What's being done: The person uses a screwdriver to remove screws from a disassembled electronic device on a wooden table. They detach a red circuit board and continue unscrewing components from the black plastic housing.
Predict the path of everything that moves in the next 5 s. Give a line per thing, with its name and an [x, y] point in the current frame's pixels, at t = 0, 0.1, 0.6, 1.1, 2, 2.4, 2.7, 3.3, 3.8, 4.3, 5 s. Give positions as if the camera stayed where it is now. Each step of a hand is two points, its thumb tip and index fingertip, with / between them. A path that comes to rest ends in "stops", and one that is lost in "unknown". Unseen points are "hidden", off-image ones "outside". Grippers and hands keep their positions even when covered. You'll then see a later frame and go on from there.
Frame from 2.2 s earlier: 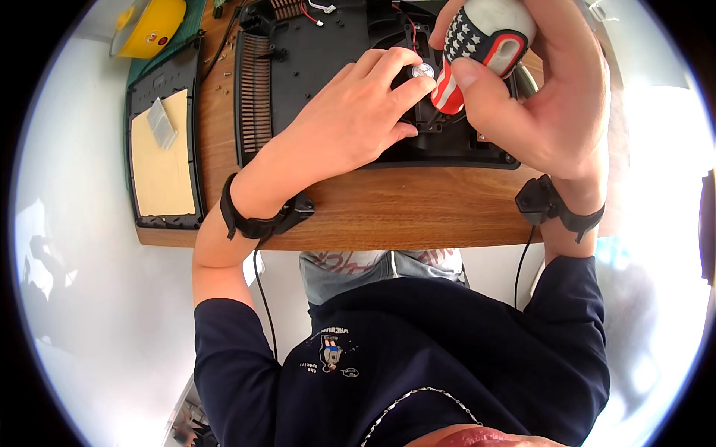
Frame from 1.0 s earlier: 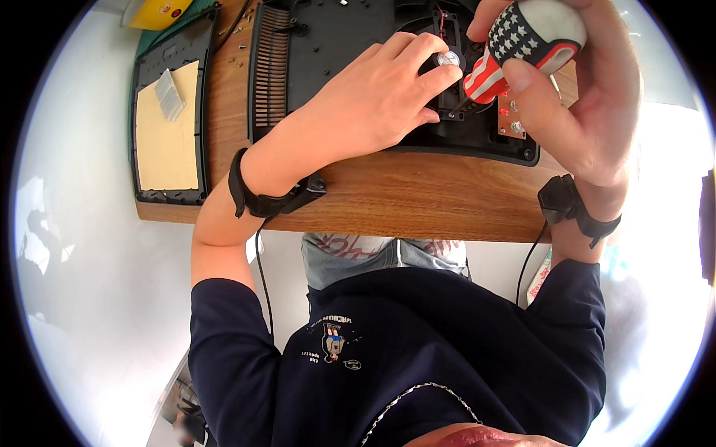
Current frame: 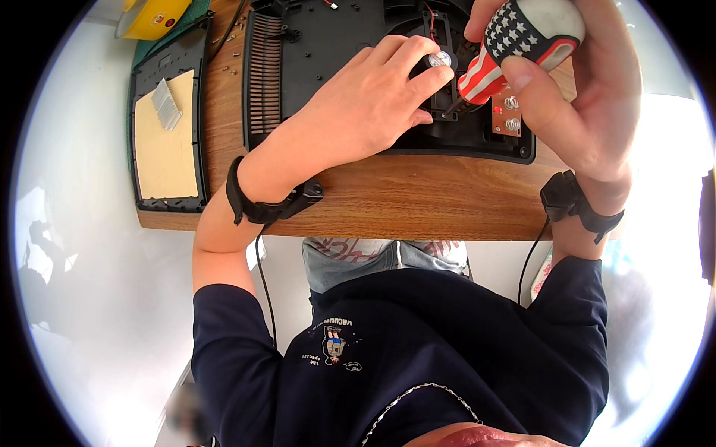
stars-and-stripes screwdriver: [506, 49] [503, 49] [504, 49] [500, 51] [531, 66] [510, 71] [499, 38] [470, 4] [463, 7] [497, 36] [517, 45]
left hand: [422, 115]/[434, 80] [422, 115]/[434, 80] [421, 114]/[434, 80] [419, 115]/[442, 79] [541, 105]/[554, 23] [528, 143]/[520, 38] [568, 127]/outside [568, 66]/outside [581, 76]/outside [558, 115]/[553, 26] [575, 122]/outside
right hand: [529, 63]/outside [522, 62]/outside [515, 57]/outside [488, 102]/outside [502, 152]/[522, 35] [522, 166]/[460, 21] [483, 149]/outside [460, 95]/outside [479, 89]/outside [507, 106]/outside [510, 111]/outside

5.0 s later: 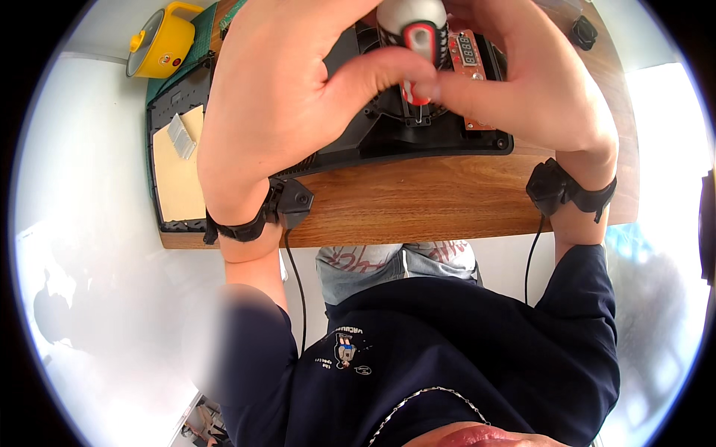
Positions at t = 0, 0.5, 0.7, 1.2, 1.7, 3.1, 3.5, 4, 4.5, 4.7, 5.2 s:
stars-and-stripes screwdriver: [415, 40] [417, 36] [428, 45] [430, 26] [450, 25] outside outside outside outside outside outside
left hand: [494, 88]/outside [445, 58]/outside [417, 24]/outside [413, 36]/[390, 3] [398, 125]/[395, 96] [233, 62]/[225, 62] [238, 67]/[231, 65] [221, 44]/[215, 37] [269, 19]/[267, 1] [308, 22]/[306, 4] [332, 35]/[325, 18]
right hand: [421, 95]/outside [414, 85]/outside [439, 63]/outside [450, 39]/outside [469, 28]/outside outside outside outside outside outside outside

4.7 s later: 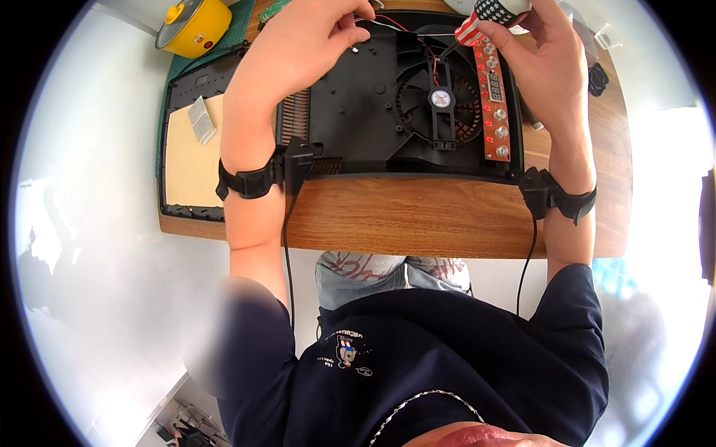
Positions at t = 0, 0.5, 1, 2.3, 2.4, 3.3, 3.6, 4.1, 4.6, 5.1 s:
stars-and-stripes screwdriver: [481, 21] [474, 21] [446, 11] [459, 11] [460, 12] [464, 15] [466, 19] [467, 9] [473, 13] [479, 24]
left hand: [364, 33]/[364, 16] [382, 51]/[377, 33] [414, 26]/[413, 4] [428, 27]/[416, 31] [433, 26]/[420, 31] [430, 25]/[417, 29] [429, 24]/[418, 28] [432, 24]/[419, 27] [431, 25]/[419, 28] [447, 30]/[434, 24]
right hand: [491, 26]/outside [486, 24]/outside [454, 6]/outside [454, 19]/outside [452, 17]/[439, 1] [462, 20]/outside [467, 12]/outside [464, 8]/outside [470, 6]/outside [483, 2]/outside

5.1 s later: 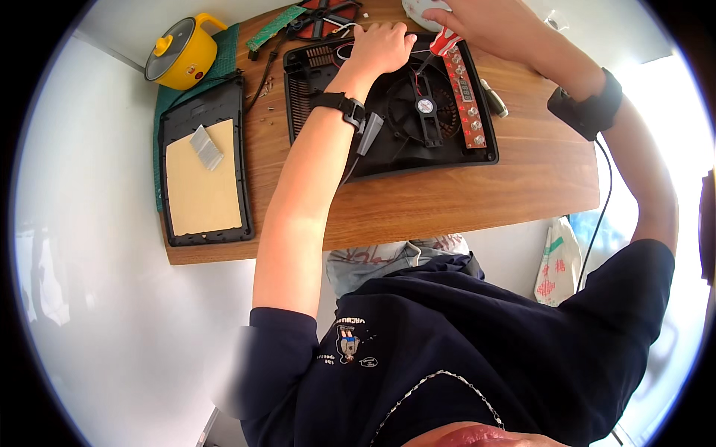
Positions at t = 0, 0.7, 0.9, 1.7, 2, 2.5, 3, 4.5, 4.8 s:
stars-and-stripes screwdriver: [445, 39] [439, 38] [445, 39] [444, 42] [441, 39] [442, 49] [459, 32] [465, 40] [481, 47]
left hand: [411, 38]/[398, 33] [413, 41]/[403, 33] [416, 41]/[405, 33] [413, 54]/[424, 35] [418, 73]/[420, 67] [416, 74]/[418, 67] [420, 73]/[415, 67] [267, 99]/[263, 98] [301, 67]/[299, 67]
right hand: [449, 21]/[461, 10] [454, 26]/[442, 10] [447, 35]/[425, 19] [454, 33]/[440, 13] [443, 40]/[424, 16] [453, 41]/[440, 17] [472, 25]/[459, 1] [477, 31]/[474, 19] [495, 36]/[491, 27]

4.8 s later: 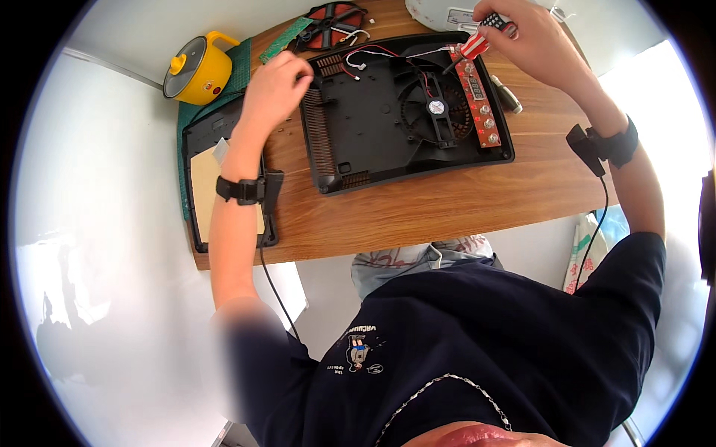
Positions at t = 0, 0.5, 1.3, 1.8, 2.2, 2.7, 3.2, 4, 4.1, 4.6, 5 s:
stars-and-stripes screwdriver: [479, 41] [468, 54] [465, 51] [468, 50] [469, 45] [465, 50] [455, 60] [512, 59] [509, 62] [528, 59] [530, 103]
black cooling fan: [436, 107] [435, 107] [446, 119] [434, 91] [386, 7] [318, 6] [321, 21] [329, 16] stops
black plastic housing: [401, 114] [401, 114] [401, 114] [401, 114] [401, 114] [401, 114] [401, 114] [404, 98] [403, 97] [382, 95] [385, 80]
left hand: [309, 77]/[307, 77] [439, 113]/[429, 96] [437, 113]/[426, 99] [430, 97]/[420, 77] outside [316, 9]/[297, 7] [316, 8]/[302, 5] [465, 163]/[455, 129] [459, 162]/[448, 131] [435, 157]/[422, 126] [464, 124]/[469, 103]
right hand: [491, 29]/[486, 20] [477, 52]/[473, 42] [474, 49]/[471, 39] [477, 49]/[475, 39] [476, 46]/[478, 32] [475, 48]/[469, 37] [465, 58]/[462, 49] [518, 43]/[525, 12] [515, 46]/[523, 15] [540, 42]/[567, 13] [533, 68]/[544, 63]

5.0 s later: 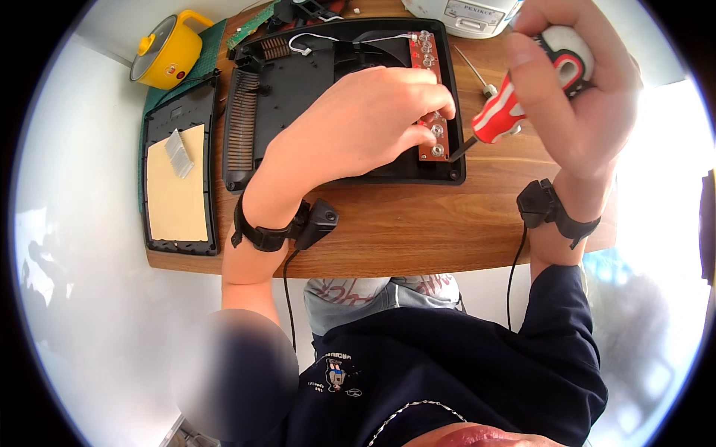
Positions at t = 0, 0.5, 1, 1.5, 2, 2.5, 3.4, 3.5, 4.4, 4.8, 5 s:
stars-and-stripes screwdriver: [515, 98] [458, 87] [439, 77] [427, 63] [428, 64] [430, 65] [413, 76] [405, 76] [419, 75] [431, 79] [427, 79]
black plastic housing: [330, 78] [319, 96] stops
left hand: [429, 139]/[436, 111] [412, 147]/[410, 127] [414, 153]/[404, 130] [408, 152]/[397, 134] [409, 150]/[399, 132] [409, 147]/[400, 130] [412, 156]/[406, 134] [408, 154]/[405, 134] [409, 153]/[395, 130] stops
right hand: [520, 43]/[537, 35] [426, 76]/[446, 59] [410, 70]/[428, 46] [399, 45]/[414, 24] [402, 35]/[416, 18] [407, 29]/[422, 18] [399, 91]/[371, 21] [404, 96]/[369, 29] [403, 58]/[412, 19] [396, 82]/[418, 15] [372, 112]/[390, 33]

